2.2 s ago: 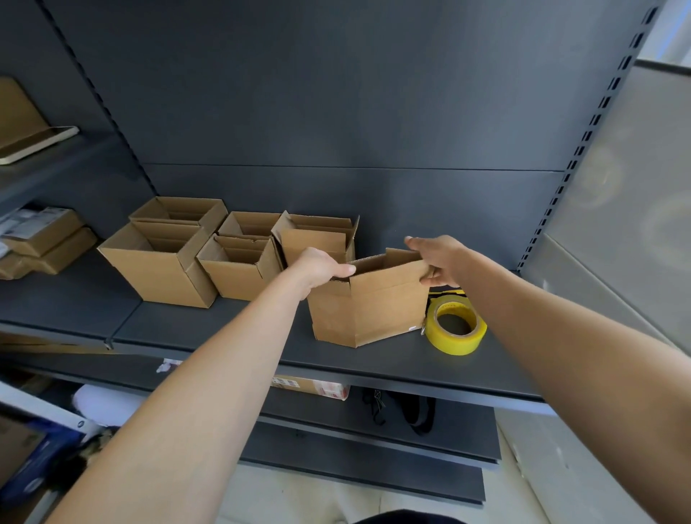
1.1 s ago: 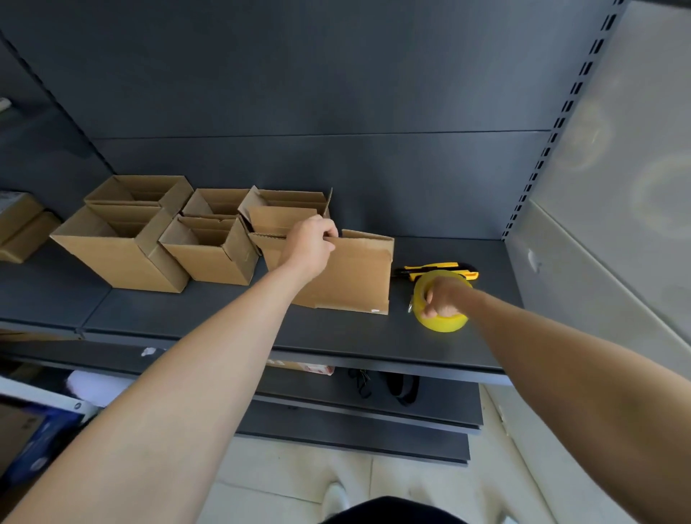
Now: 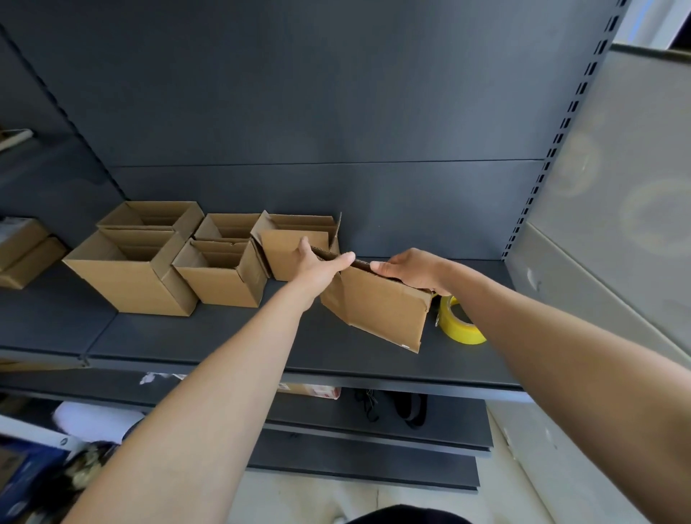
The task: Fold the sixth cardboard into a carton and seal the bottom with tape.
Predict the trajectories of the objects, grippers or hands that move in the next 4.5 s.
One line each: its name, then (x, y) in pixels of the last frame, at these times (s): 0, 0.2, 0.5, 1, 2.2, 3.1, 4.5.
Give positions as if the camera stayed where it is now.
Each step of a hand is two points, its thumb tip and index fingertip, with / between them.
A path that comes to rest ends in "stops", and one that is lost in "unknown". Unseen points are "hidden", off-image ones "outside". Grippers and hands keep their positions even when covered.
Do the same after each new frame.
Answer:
brown cardboard carton: (375, 304) (371, 300) (374, 299) (364, 296) stops
left hand: (351, 253)/(303, 234) (346, 268)/(302, 236) (343, 280)/(330, 245) (339, 289)/(335, 250) (339, 282)/(335, 246) (339, 262)/(340, 277) (347, 280)/(343, 263)
right hand: (368, 258)/(375, 275) (384, 244)/(401, 262) (408, 238)/(418, 257) (395, 248)/(408, 260) (384, 236)/(404, 263) (389, 242)/(400, 266) (406, 239)/(390, 266)

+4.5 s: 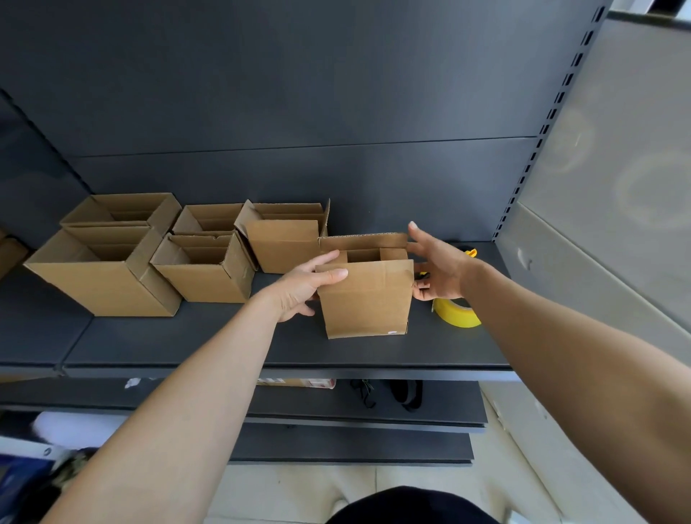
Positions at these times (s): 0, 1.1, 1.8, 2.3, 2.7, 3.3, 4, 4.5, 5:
brown cardboard carton: (366, 288) (366, 295) (373, 304) stops
yellow tape roll: (458, 308) (458, 308) (448, 257) (397, 249) (384, 244) (401, 249) (380, 257) (378, 251) (381, 248)
left hand: (347, 272)/(340, 253) (354, 260)/(353, 262) (360, 269)/(366, 269) (348, 240)/(364, 251) (349, 227)/(350, 243) (355, 244)/(358, 252) (304, 258)/(303, 260) (323, 269)/(319, 275) (318, 268)/(320, 265)
right hand: (405, 226)/(389, 255) (412, 260)/(406, 258) (444, 259)/(451, 260) (389, 236)/(396, 238) (376, 230)/(382, 234) (362, 226)/(395, 228) (329, 254)/(346, 233) (332, 254)/(344, 232) (338, 253)/(349, 232)

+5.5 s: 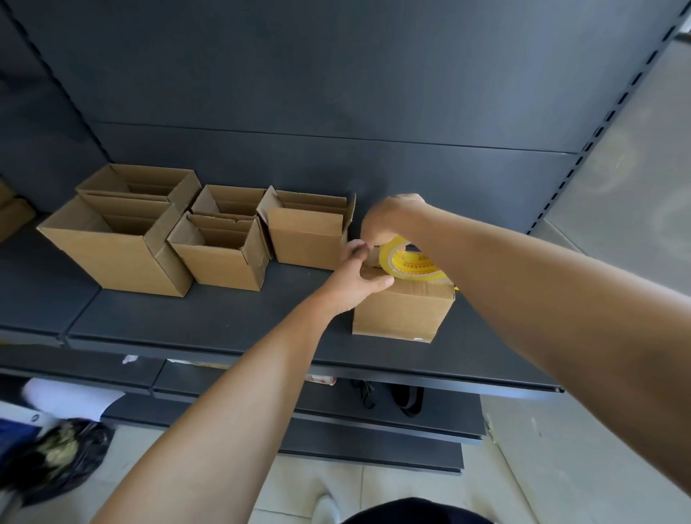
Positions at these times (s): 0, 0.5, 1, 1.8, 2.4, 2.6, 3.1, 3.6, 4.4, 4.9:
brown cardboard carton: (401, 301) (396, 300) (403, 302) (413, 297) (419, 303) (413, 299) (417, 297) (411, 298) (420, 288) (408, 281)
yellow tape roll: (415, 257) (417, 251) (445, 256) (504, 314) (509, 325) (498, 319) (494, 319) (489, 323) (479, 347) (452, 340)
left hand: (391, 276)/(373, 247) (376, 268)/(362, 234) (376, 269)/(371, 238) (379, 266)/(388, 248) (387, 272)/(395, 253) (380, 270)/(390, 251) (384, 250)/(376, 245) (385, 248)/(373, 261) (463, 288)/(419, 242) (435, 288)/(410, 235)
right hand: (368, 237)/(379, 236) (385, 222)/(402, 226) (428, 221)/(439, 222) (458, 287)/(490, 291) (470, 294)/(493, 299) (460, 287)/(480, 294) (458, 286)/(474, 285) (459, 285)/(473, 289) (452, 311)/(472, 335) (441, 333)/(441, 330)

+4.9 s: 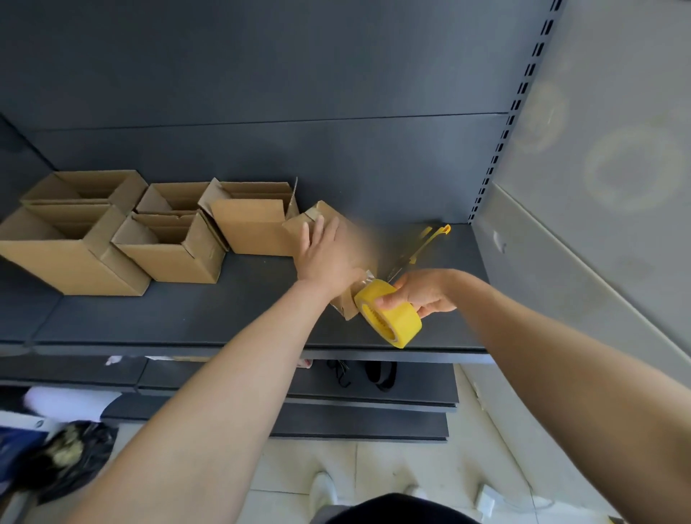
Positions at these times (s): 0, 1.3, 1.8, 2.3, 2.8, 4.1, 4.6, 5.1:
brown cardboard carton: (335, 261) (353, 233) (353, 233) (353, 233) (353, 233) (353, 233) (353, 233) (338, 247)
yellow tape roll: (388, 313) (382, 303) (380, 305) (380, 299) (366, 306) (469, 293) (487, 293) (438, 278)
yellow and black utility knife: (422, 246) (419, 250) (417, 242) (390, 261) (417, 267) (433, 261) stops
left hand: (369, 264)/(341, 215) (354, 271)/(346, 280) (358, 273)/(342, 285) (368, 266)/(356, 276) (357, 276)/(353, 285) (450, 273)/(419, 275) (384, 244)/(392, 239) (317, 212)/(298, 193)
right hand: (373, 308)/(380, 305) (429, 262)/(409, 240) (417, 250)/(414, 238) (387, 265)/(382, 256) (403, 281)/(389, 264) (450, 254)/(455, 262) (449, 303)/(460, 302) (365, 222)/(370, 238)

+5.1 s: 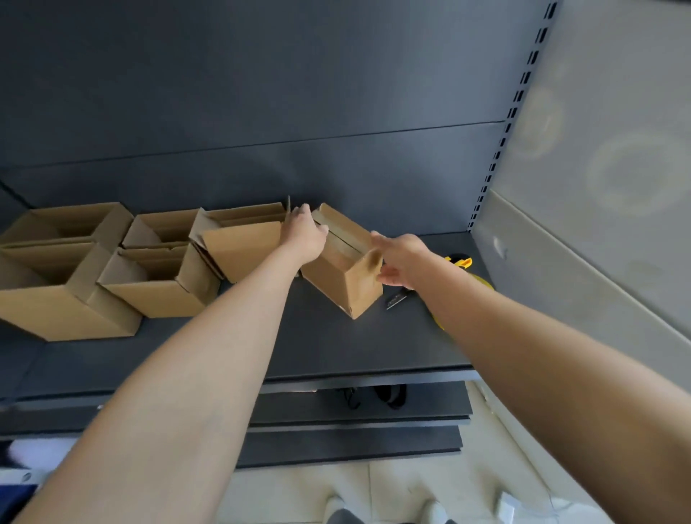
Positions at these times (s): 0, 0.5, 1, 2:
brown cardboard carton: (343, 260) (333, 244) (352, 235) (310, 274)
left hand: (322, 223)/(303, 203) (336, 204)/(315, 199) (331, 224)/(321, 224) (272, 296)/(274, 275)
right hand: (371, 233)/(377, 250) (366, 234)/(373, 244) (401, 228)/(403, 230) (363, 298)/(346, 272)

